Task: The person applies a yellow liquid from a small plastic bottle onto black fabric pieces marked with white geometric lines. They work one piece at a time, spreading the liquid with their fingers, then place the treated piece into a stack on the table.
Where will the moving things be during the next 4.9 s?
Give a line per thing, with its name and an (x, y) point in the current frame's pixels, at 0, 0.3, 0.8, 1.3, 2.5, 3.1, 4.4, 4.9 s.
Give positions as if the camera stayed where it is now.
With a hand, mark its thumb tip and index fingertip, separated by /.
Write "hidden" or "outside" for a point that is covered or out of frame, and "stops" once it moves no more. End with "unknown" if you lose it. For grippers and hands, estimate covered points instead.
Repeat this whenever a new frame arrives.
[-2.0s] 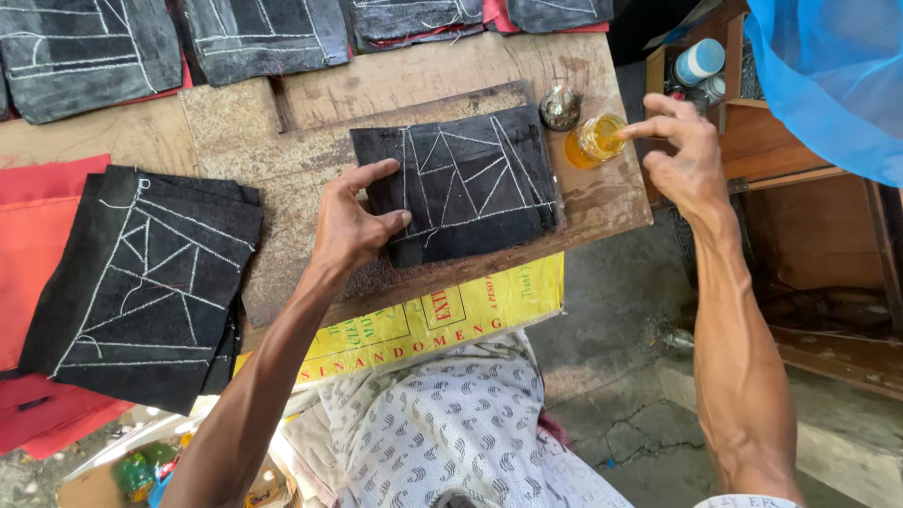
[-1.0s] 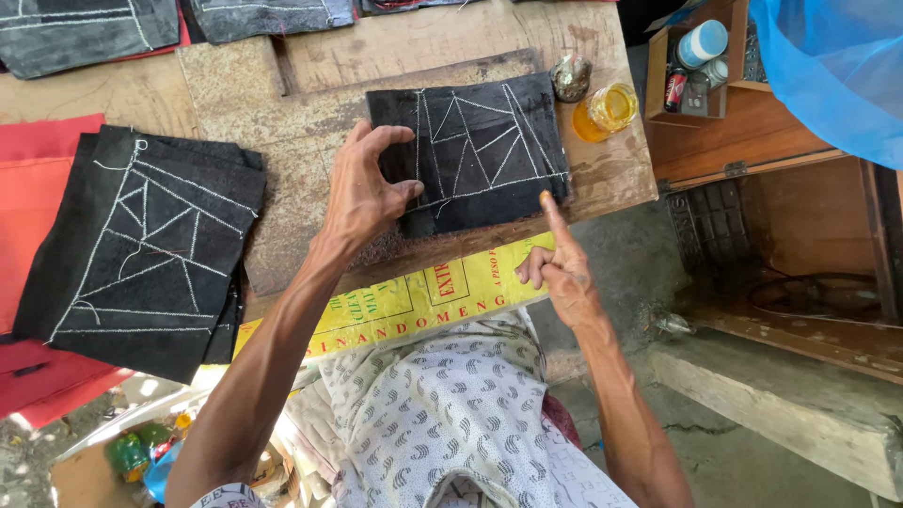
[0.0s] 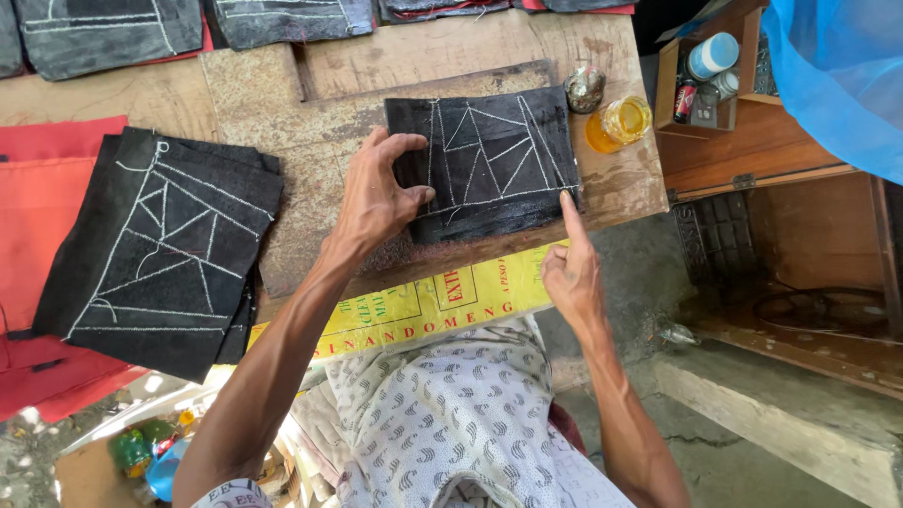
black fabric piece with white lines: (484, 162) (485, 166) (474, 180) (471, 209) outside outside outside outside
left hand: (432, 197)/(421, 144) (431, 195)/(421, 147) (414, 189)/(394, 136) (434, 171)/(397, 126) outside outside outside unknown
right hand: (543, 259)/(559, 188) (462, 301)/(439, 229) (472, 298)/(432, 240) (484, 309)/(424, 255) (509, 201)/(494, 178) (505, 208)/(494, 196) (503, 151)/(492, 144) (492, 139)/(482, 132)

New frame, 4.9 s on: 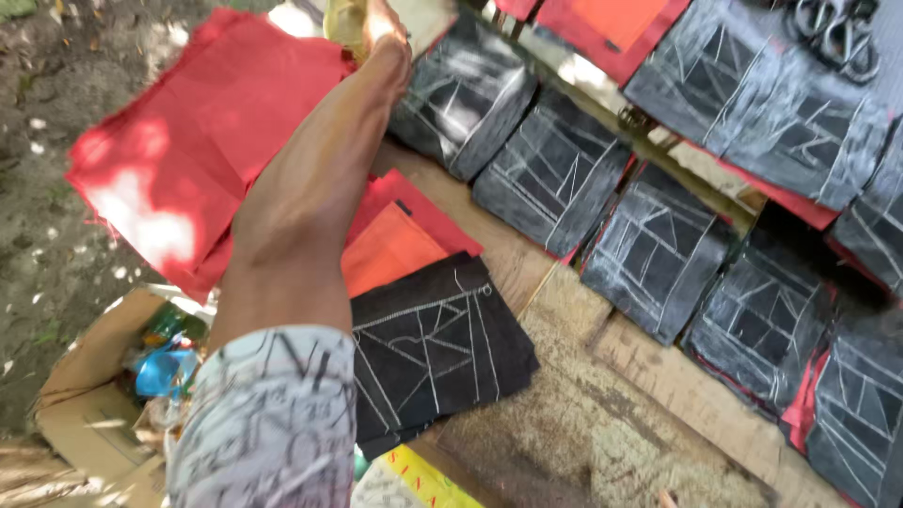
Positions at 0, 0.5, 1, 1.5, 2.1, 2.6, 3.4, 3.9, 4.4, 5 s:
labelled bottle of yellow liquid: (401, 26) (447, 36) (376, 81) (358, 67) (359, 91) (351, 85) (404, 107) (488, 90) (606, 204) (649, 333)
right hand: (667, 463)/(662, 444) (647, 491)/(674, 456) outside/(680, 482) outside/(680, 474) outside/(682, 473) outside/(682, 470) outside/(679, 468) outside/(679, 475) stops

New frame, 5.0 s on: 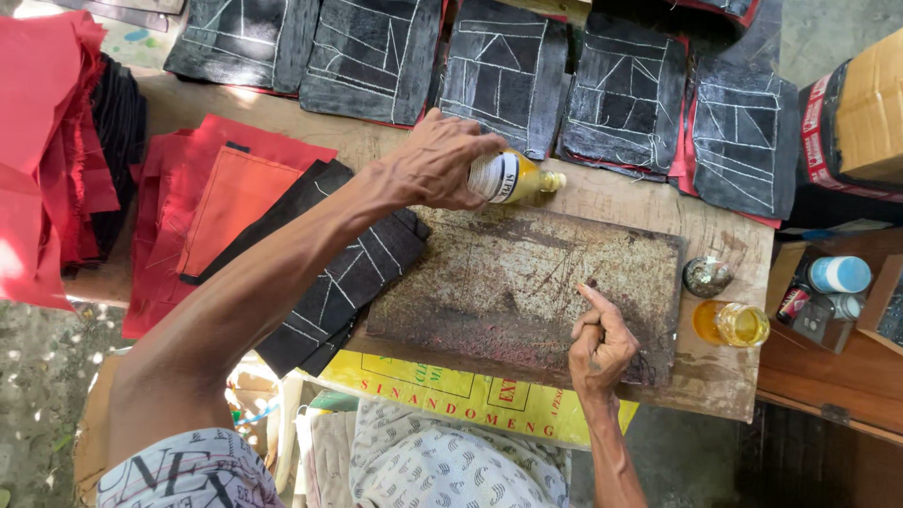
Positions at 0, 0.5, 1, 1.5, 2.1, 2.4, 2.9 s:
labelled bottle of yellow liquid: (505, 178) (514, 173) (508, 176) (474, 188) stops
black fabric piece with white lines: (339, 275) (339, 275) (339, 275) (339, 275) (330, 262) (409, 349) (579, 351)
left hand: (482, 206)/(504, 152) (476, 208)/(507, 142) (487, 213)/(493, 142) (318, 171)/(283, 117) (254, 259)/(233, 237) (262, 382)/(280, 371) (434, 443)/(446, 404)
right hand: (599, 322)/(585, 288) (598, 322)/(585, 288) (600, 323)/(587, 289) (603, 317)/(590, 282) (576, 319)/(575, 277) (519, 426)/(654, 337) (630, 427)/(755, 382)

